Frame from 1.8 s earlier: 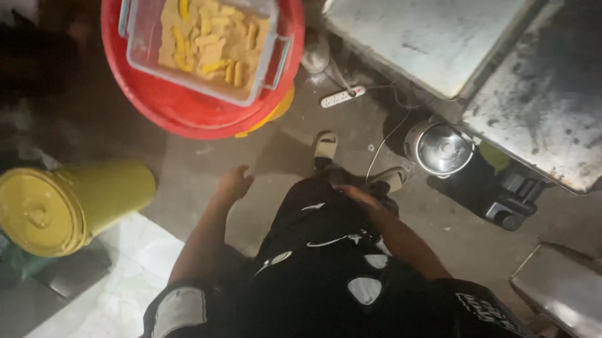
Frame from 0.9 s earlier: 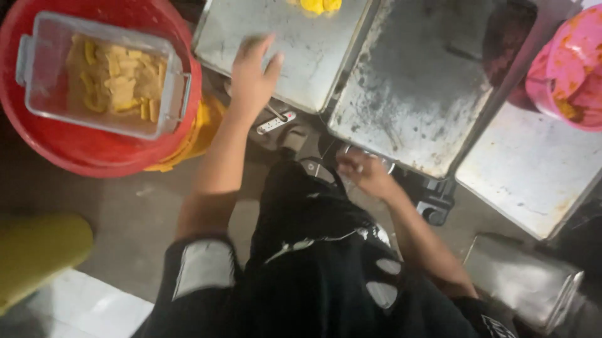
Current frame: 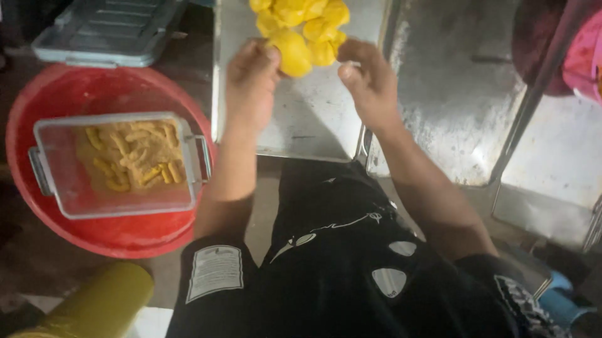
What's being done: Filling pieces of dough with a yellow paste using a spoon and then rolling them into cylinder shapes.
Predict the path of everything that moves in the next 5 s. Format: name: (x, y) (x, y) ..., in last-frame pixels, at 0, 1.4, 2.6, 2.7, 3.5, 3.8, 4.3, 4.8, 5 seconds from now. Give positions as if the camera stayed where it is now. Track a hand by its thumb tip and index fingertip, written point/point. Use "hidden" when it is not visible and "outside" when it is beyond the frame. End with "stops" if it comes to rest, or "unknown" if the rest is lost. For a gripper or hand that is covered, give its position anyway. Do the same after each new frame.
yellow dough piece: (292, 54) (492, 111) (557, 115) (559, 107) (592, 114) (589, 104) (582, 104) (583, 105) (574, 100)
left hand: (274, 52)/(284, 49) (497, 115)/(494, 104) (540, 121)/(557, 114) (546, 112)/(564, 102) (584, 113)/(586, 111) (579, 107)/(590, 99) (574, 106)/(590, 97) (573, 107)/(591, 98) (576, 99)/(582, 92)
right hand: (340, 71)/(344, 51) (538, 52)/(552, 50) unknown

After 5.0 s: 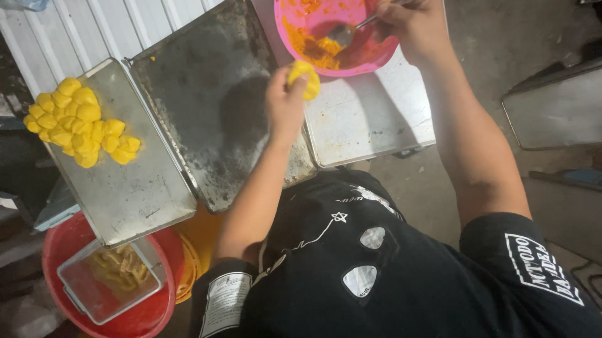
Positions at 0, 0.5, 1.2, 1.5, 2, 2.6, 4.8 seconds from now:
yellow dough piece: (305, 80) (295, 92) (273, 99) (271, 100) (292, 105) (269, 152) (226, 116)
metal spoon: (363, 24) (355, 61) (277, 129) (285, 131) (376, 42) (345, 69) (345, 69)
left hand: (306, 79)/(304, 71) (285, 86)/(289, 75) (253, 92)/(268, 85) (256, 94)/(266, 86) (268, 103)/(281, 89) (245, 148)/(257, 120) (252, 128)/(228, 95)
right hand: (382, 6)/(381, 8) (370, 62)/(367, 56) (295, 143)/(291, 142) (305, 149)/(307, 153) (392, 66)/(387, 59) (281, 182)/(265, 117) (256, 104)/(256, 97)

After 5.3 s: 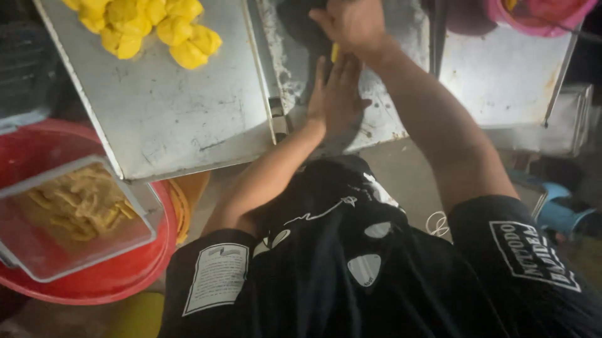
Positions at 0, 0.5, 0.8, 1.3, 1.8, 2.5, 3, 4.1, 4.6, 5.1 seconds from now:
yellow dough piece: (335, 52) (349, 31) (361, 43) (360, 48) (355, 48) (353, 58) (355, 61) hidden hidden (363, 73)
left hand: (370, 102)/(359, 58) (361, 97)/(360, 65) (347, 90)/(351, 65) (348, 104)/(349, 99) (346, 21)/(349, 4) (344, 51)/(350, 36) (344, 69)/(348, 43) (380, 9)/outside (398, 24)/outside (387, 100)/(369, 62)
right hand: (315, 16)/(335, 16) outside/(390, 2) (368, 95)/(364, 77) (360, 106)/(359, 101) (371, 22)/(369, 1) (358, 52)/(360, 37) (360, 72)/(363, 48) (393, 48)/(408, 21) (402, 46)/(416, 16) (405, 36)/(417, 8)

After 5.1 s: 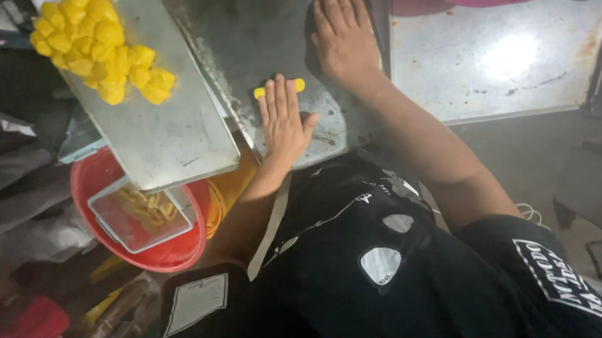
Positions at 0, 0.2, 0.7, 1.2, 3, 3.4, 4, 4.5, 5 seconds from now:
yellow dough piece: (279, 89) (268, 89) (244, 87) (216, 118) hidden hidden (68, 299) stops
yellow dough piece: (155, 93) (155, 93) (155, 93) (155, 93) hidden hidden hidden hidden (124, 118)
left hand: (315, 108)/(285, 76) (294, 33)/(271, 5) (296, 90)/(275, 55) (258, 94)/(250, 80) unknown
right hand: (314, 40)/(318, 7) (312, 39)/(318, 2) (313, 39)/(320, 0) (314, 37)/(314, 4) (329, 184)/(328, 181) (303, 200)/(306, 196) (323, 185)/(327, 187) (302, 188)/(303, 187) (188, 235)/(183, 227)

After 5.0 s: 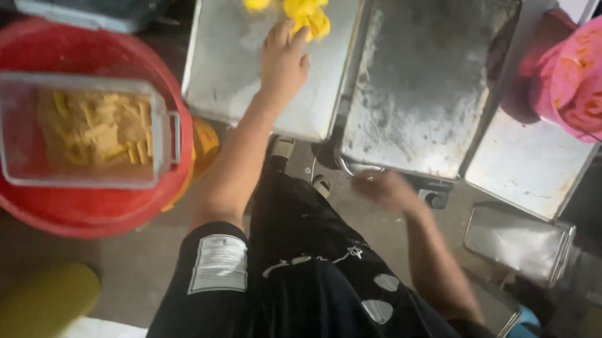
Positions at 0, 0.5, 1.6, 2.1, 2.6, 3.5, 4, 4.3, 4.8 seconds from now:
yellow dough piece: (303, 26) (286, 65) (454, 141) (567, 194) (584, 161) (575, 150) (578, 154) (581, 153) (574, 151)
metal spoon: hidden hidden (554, 121) (554, 121) (554, 121) (597, 117) (594, 118) (599, 125) outside
left hand: (306, 56)/(305, 27) (273, 91)/(273, 76) (459, 135)/(463, 137) outside outside outside outside outside outside/(599, 151)
right hand: (359, 189)/(353, 178) (312, 37)/(302, 23) (465, 156)/(463, 143) (596, 199)/(584, 185) outside outside outside outside outside

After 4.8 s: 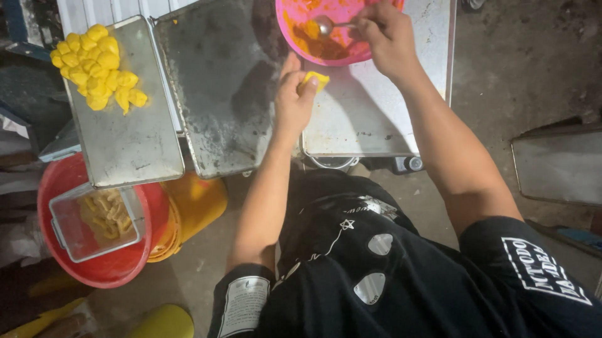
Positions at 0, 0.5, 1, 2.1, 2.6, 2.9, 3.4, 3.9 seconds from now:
yellow dough piece: (316, 81) (316, 76) (259, 70) (178, 78) (152, 67) (148, 84) (135, 118) (148, 127)
metal spoon: (343, 25) (330, 38) (302, 41) (175, 90) (244, 99) (370, 1) (143, 53) hidden
left hand: (314, 81)/(311, 75) (315, 72)/(313, 70) (235, 62)/(245, 52) (153, 73)/(170, 67) (131, 69)/(146, 59) (147, 114)/(140, 68) (128, 150)/(130, 98) (150, 148)/(140, 118)
right hand: (365, 22)/(361, 22) (347, 34)/(344, 33) (335, 46)/(330, 41) (211, 105)/(188, 94) (274, 108)/(267, 105) (388, 22)/(389, 17) (153, 154)/(139, 85) (153, 145)/(157, 108)

